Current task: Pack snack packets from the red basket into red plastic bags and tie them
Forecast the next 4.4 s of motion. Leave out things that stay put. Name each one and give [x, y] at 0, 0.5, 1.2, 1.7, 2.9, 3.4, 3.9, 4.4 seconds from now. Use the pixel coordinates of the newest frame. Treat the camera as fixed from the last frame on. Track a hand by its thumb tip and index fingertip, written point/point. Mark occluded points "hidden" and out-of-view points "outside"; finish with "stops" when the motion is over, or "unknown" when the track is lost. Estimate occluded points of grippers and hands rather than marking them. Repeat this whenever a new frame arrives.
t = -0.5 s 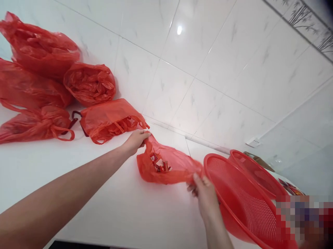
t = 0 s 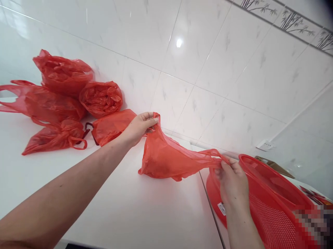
red plastic bag: [169, 160] [166, 161] [169, 167] [167, 172] [169, 184] [168, 180] [165, 181] [164, 184]
left hand: [161, 120]/[160, 120] [151, 166]/[145, 141] [161, 150]/[160, 150] [161, 153]/[162, 153] [171, 167]/[172, 154] [163, 162]/[165, 157] [162, 159]/[164, 158] [168, 164]/[170, 160]
right hand: [222, 160]/[221, 156] [189, 167]/[199, 155] [190, 157]/[184, 155] [188, 157]/[182, 160] [171, 162]/[170, 164] [182, 160]/[175, 165] [171, 174]/[169, 162] [173, 168]/[175, 168]

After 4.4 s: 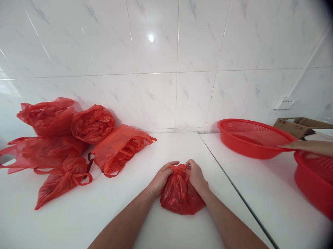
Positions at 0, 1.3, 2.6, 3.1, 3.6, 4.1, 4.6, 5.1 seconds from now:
red plastic bag: [181, 192] [182, 193] [180, 175] [170, 184] [80, 193] [68, 201] stops
red plastic bag of spare bags: [121, 148] [121, 148] [121, 148] [121, 148] [121, 148] [122, 148] [155, 155] [129, 148]
red plastic bag: hidden hidden hidden hidden hidden hidden [176, 163] [203, 152]
left hand: [177, 170]/[179, 164] [177, 170]/[177, 171] [149, 162]/[147, 156] [167, 180]/[166, 179] [84, 184]/[82, 172] [144, 160]/[142, 152] [169, 176]/[171, 172] [148, 158]/[145, 152]
right hand: [185, 170]/[187, 170] [185, 169]/[181, 163] unknown

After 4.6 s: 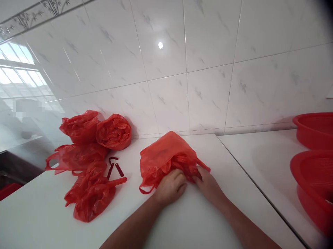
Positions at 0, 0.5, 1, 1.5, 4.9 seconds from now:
red plastic bag of spare bags: [168, 160] [144, 153] [142, 156] stops
red plastic bag: [191, 170] [223, 158] [202, 176] [192, 174] [201, 193]
left hand: [184, 185]/[187, 180] [162, 164]/[159, 157] [191, 174]/[185, 163] [183, 174]/[184, 172] [184, 181]/[184, 171]
right hand: [195, 176]/[191, 171] [234, 160]/[232, 160] [215, 166]/[214, 164] [199, 176]/[202, 165] [208, 197]/[204, 182]

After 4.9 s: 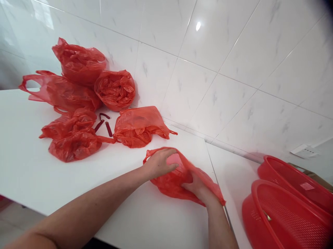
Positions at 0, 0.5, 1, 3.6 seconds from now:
red plastic bag: [182, 177] [183, 179] [175, 175] [181, 178]
left hand: [174, 163]/[177, 155] [181, 175]/[185, 174] [169, 183]/[176, 165] [163, 157]/[166, 150]
right hand: [185, 182]/[186, 170] [187, 176]/[187, 170] [198, 166]/[198, 165] unknown

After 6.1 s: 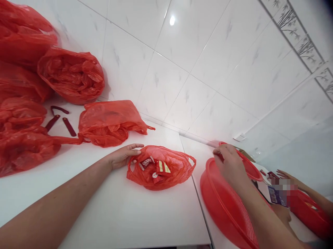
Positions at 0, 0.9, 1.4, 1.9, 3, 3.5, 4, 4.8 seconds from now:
red plastic bag: [161, 168] [163, 169] [164, 169] [160, 169] [165, 168] [164, 169] [169, 164] [166, 167]
red and yellow snack packet: [163, 167] [163, 167] [163, 167] [163, 167] [163, 167] [163, 167] [163, 167] [166, 160]
small red snack packet with white logo: [157, 178] [157, 178] [157, 178] [157, 178] [157, 178] [157, 178] [158, 174] [161, 168]

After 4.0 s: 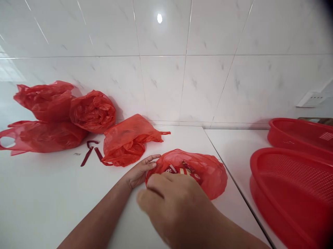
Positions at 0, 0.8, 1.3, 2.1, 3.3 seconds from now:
red plastic bag: [191, 173] [187, 179] [188, 177] [187, 174] [184, 164]
dark red snack packet with white lettering: [170, 170] [170, 170] [170, 170] [170, 165] [168, 160]
red and yellow snack packet: [185, 172] [186, 167] [186, 164] [189, 171] [182, 164]
small red snack packet with white logo: [181, 188] [182, 179] [183, 177] [181, 174] hidden
left hand: [157, 164]/[160, 157] [158, 166]/[159, 157] [156, 166]/[157, 156] [155, 166]/[153, 147] [157, 166]/[151, 146]
right hand: [158, 199]/[151, 211] [183, 182]/[178, 165] [190, 169]/[189, 164] [205, 163]/[208, 162] [204, 162]/[202, 149]

